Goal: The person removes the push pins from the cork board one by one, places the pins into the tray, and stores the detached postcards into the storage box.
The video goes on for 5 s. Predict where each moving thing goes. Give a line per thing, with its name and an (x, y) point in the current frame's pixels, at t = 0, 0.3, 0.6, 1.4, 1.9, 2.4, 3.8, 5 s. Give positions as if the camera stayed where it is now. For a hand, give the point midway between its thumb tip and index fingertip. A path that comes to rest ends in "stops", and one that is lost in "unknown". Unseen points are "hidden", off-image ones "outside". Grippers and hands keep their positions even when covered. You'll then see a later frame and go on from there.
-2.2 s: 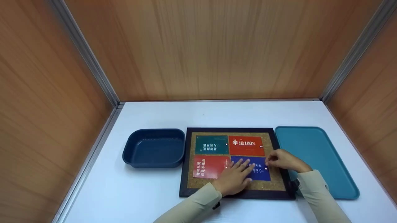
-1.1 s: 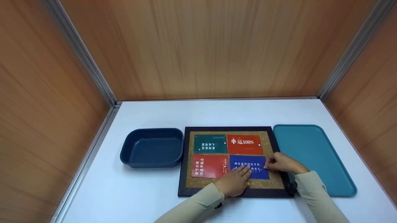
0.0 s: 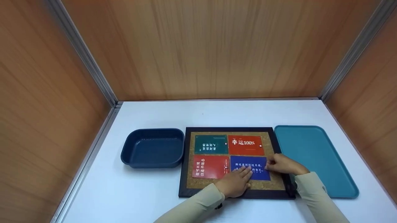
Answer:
small metal push pin: hidden hidden hidden (265, 167) (265, 167) (266, 167) (270, 158) (290, 147)
right hand: (264, 168) (264, 168) (264, 168) (263, 168) (264, 168) (264, 169) (267, 157) (288, 148)

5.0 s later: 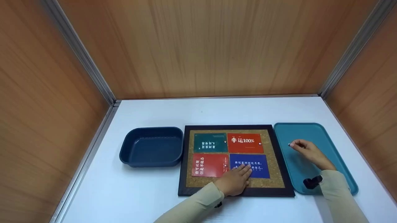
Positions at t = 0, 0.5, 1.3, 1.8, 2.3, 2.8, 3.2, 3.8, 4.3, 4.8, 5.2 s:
small metal push pin: (289, 144) (296, 144) (306, 146) (309, 148) (309, 149) (308, 151) stops
right hand: (287, 145) (295, 145) (305, 148) (307, 150) (309, 151) (308, 152) (308, 153) (309, 153) (310, 153) (310, 150) (306, 144)

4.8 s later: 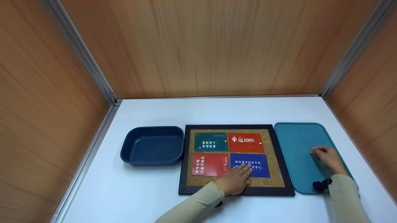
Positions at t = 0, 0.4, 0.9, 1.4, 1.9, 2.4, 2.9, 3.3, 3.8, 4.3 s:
right hand: (310, 149) (306, 143) (297, 140) (285, 143) (279, 147) (273, 151) (270, 153) (269, 153) (267, 154) (264, 155)

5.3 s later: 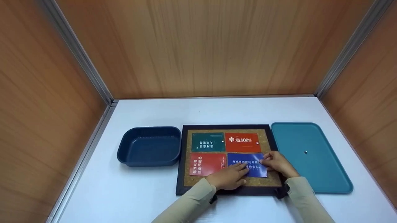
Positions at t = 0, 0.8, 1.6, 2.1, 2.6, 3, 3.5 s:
left hand: (246, 175) (214, 145) (161, 130) (141, 131) (127, 134) (122, 137) (119, 140)

